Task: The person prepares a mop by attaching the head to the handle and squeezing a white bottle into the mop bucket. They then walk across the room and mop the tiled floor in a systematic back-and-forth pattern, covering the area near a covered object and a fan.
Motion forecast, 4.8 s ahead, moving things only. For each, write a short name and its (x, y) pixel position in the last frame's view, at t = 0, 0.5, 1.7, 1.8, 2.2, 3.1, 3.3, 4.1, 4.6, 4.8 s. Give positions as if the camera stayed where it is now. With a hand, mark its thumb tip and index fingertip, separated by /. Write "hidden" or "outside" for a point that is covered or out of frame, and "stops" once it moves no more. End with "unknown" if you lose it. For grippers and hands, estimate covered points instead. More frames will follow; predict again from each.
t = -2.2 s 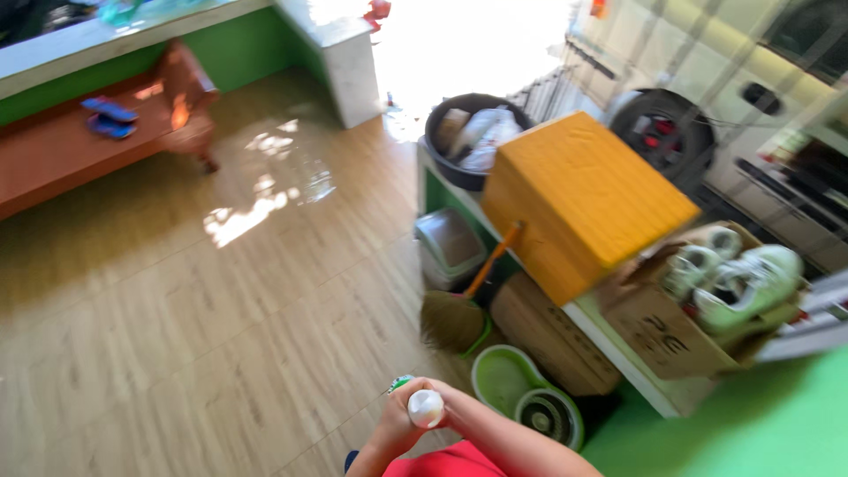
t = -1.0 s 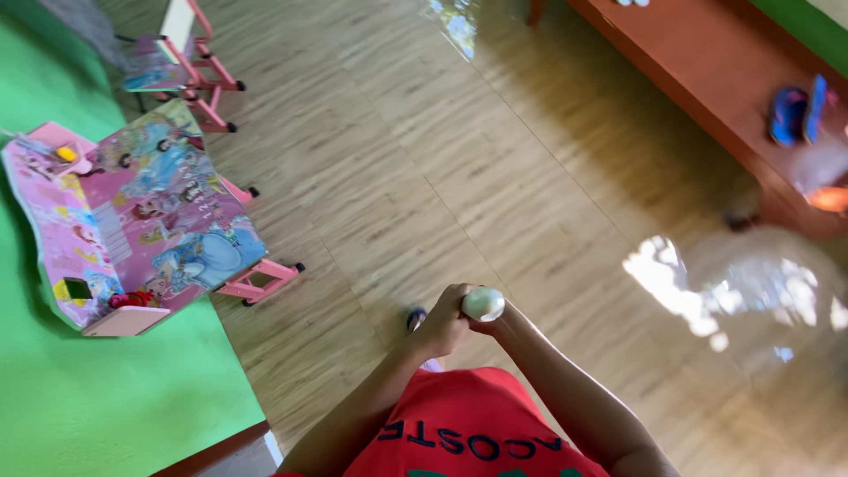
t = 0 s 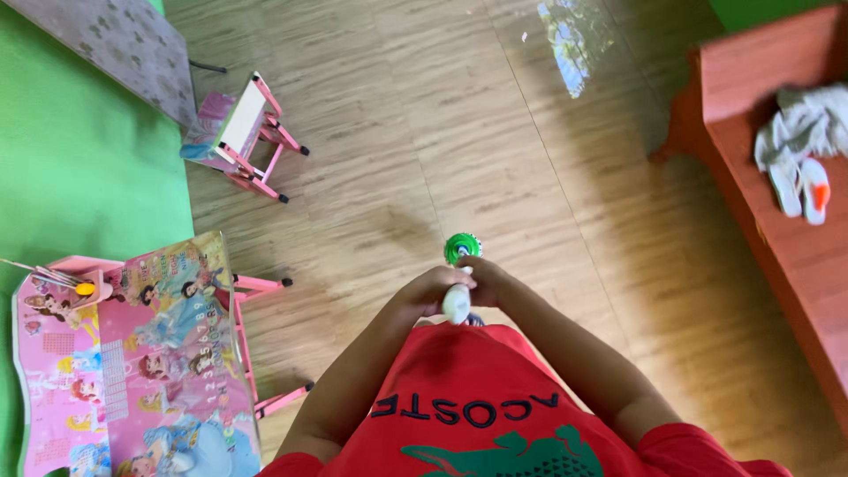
spin mop with green head and white handle: (462, 269) (417, 108) outside outside outside outside outside outside outside outside
left hand: (469, 277)/(471, 282) (430, 114)/(433, 119) outside outside outside outside outside outside outside outside
right hand: (458, 259)/(449, 271) (415, 102)/(403, 117) outside outside outside outside outside outside outside outside

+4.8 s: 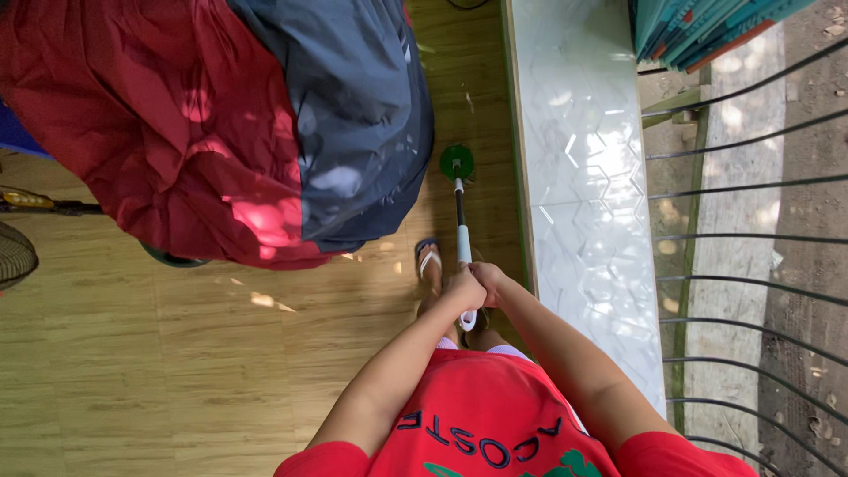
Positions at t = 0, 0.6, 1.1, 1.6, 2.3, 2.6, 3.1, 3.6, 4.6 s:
spin mop with green head and white handle: (462, 229) (442, 151) (439, 115) (438, 104) (491, 209) (495, 282) (446, 291) (357, 357) (483, 392)
left hand: (479, 282)/(462, 257) (441, 200)/(438, 187) (434, 160)/(427, 146) (445, 148)/(434, 136) (503, 269)/(492, 249) (500, 355)/(489, 324) (441, 363)/(437, 349) (369, 441)/(366, 421) outside/(482, 453)
right hand: (463, 263)/(450, 275) (426, 174)/(414, 185) (423, 158)/(419, 171) (432, 143)/(448, 144) (485, 243)/(494, 231) (481, 312)/(494, 299) (434, 324)/(452, 300) (358, 386)/(369, 360) (467, 413)/(473, 397)

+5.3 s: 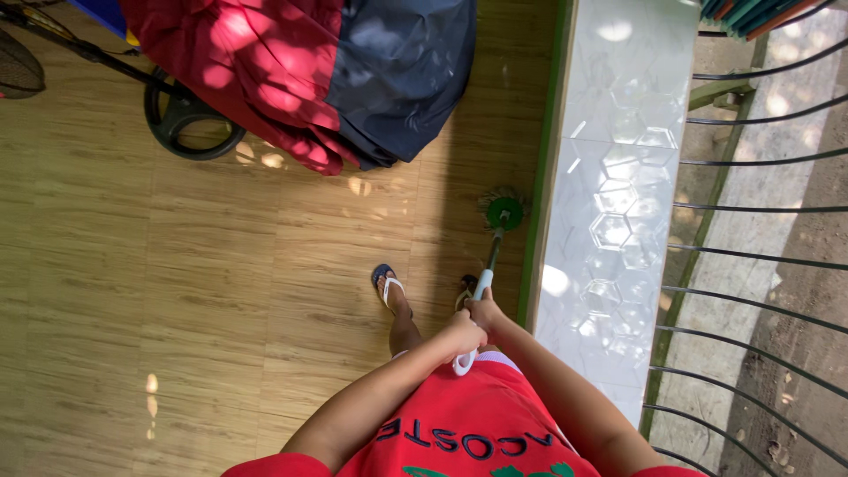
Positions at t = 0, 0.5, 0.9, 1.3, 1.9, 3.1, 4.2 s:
spin mop with green head and white handle: (488, 270) (374, 237) (343, 248) (382, 225) (441, 257) (446, 233) (450, 303)
left hand: (485, 339)/(476, 319) (362, 300)/(363, 297) (322, 316)/(323, 309) (353, 283)/(353, 269) (401, 278)/(396, 281) (388, 242)/(399, 234) (393, 325)/(401, 311)
right hand: (464, 299)/(480, 286) (360, 277)/(385, 255) (324, 278)/(339, 259) (361, 254)/(381, 244) (398, 253)/(405, 253) (405, 218)/(427, 234) (412, 293)/(433, 301)

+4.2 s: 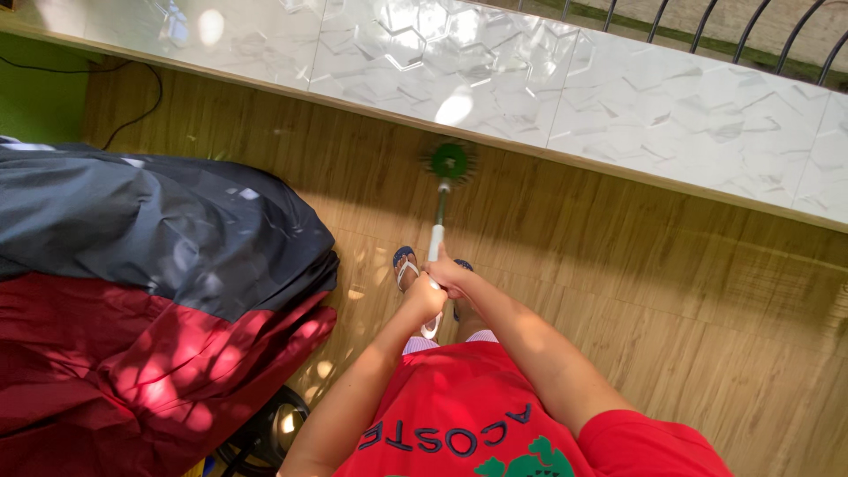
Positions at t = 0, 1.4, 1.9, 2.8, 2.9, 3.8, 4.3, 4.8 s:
spin mop with green head and white handle: (439, 228) (484, 254) (344, 293) (412, 358) (389, 371) (377, 443) (316, 465) outside
left hand: (446, 291)/(436, 281) (489, 322)/(480, 305) (361, 358)/(367, 344) (393, 426)/(392, 415) (382, 440)/(383, 430) outside outside outside
right hand: (424, 266)/(440, 244) (457, 283)/(467, 272) (346, 332)/(355, 309) (383, 390)/(391, 377) (370, 402)/(377, 387) outside/(389, 447) outside/(344, 453) outside

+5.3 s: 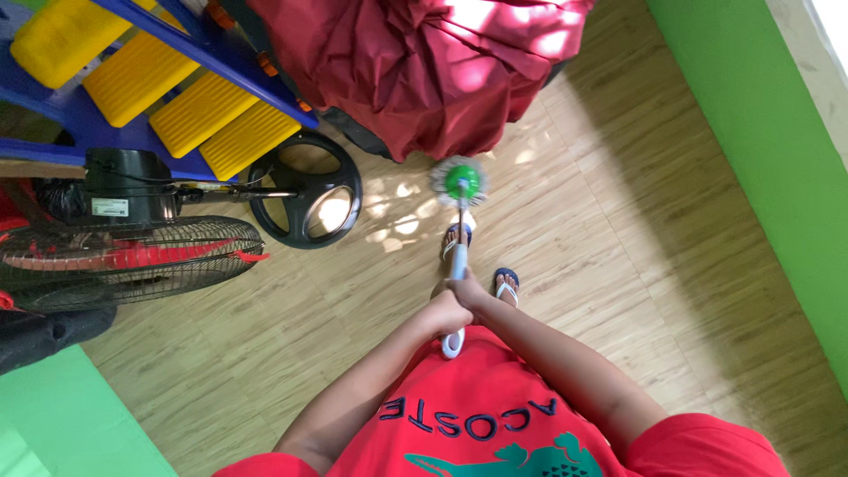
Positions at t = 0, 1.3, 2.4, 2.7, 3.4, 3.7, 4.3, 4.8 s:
spin mop with green head and white handle: (461, 246) (575, 345) (609, 377) (528, 435) (418, 393) (363, 444) (325, 357) (309, 310)
left hand: (467, 318)/(463, 315) (580, 422)/(573, 403) (627, 464)/(610, 433) outside (441, 447)/(437, 429) outside (342, 420)/(338, 400) (324, 374)/(322, 355)
right hand: (446, 281)/(460, 267) (553, 368)/(558, 354) (583, 401)/(588, 386) (527, 474)/(531, 438) (438, 429)/(437, 423) outside/(372, 472) (328, 390)/(334, 374) (317, 348)/(324, 333)

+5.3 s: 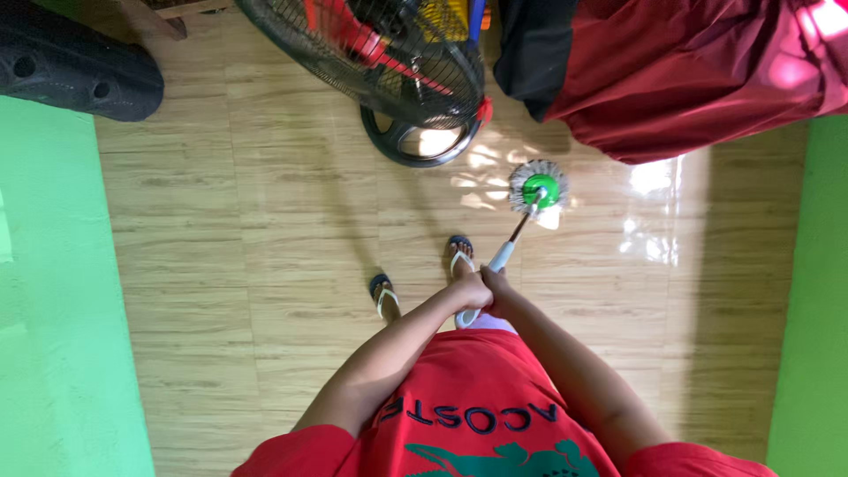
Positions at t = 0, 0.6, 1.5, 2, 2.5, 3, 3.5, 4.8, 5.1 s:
spin mop with green head and white handle: (510, 244) (326, 306) (450, 385) (495, 415) (322, 457) (303, 429) (244, 358) (100, 233) (77, 177)
left hand: (486, 301)/(481, 292) (324, 384)/(324, 364) (425, 457)/(427, 438) outside/(470, 460) outside outside (242, 423)/(247, 418) (51, 300)/(73, 288) (46, 243)/(70, 220)
right hand: (472, 273)/(485, 265) (318, 337)/(340, 319) (418, 407)/(421, 400) (471, 429)/(474, 425) outside/(336, 463) (293, 460)/(312, 438) (234, 398)/(255, 368) (95, 266)/(116, 268) (73, 211)/(107, 204)

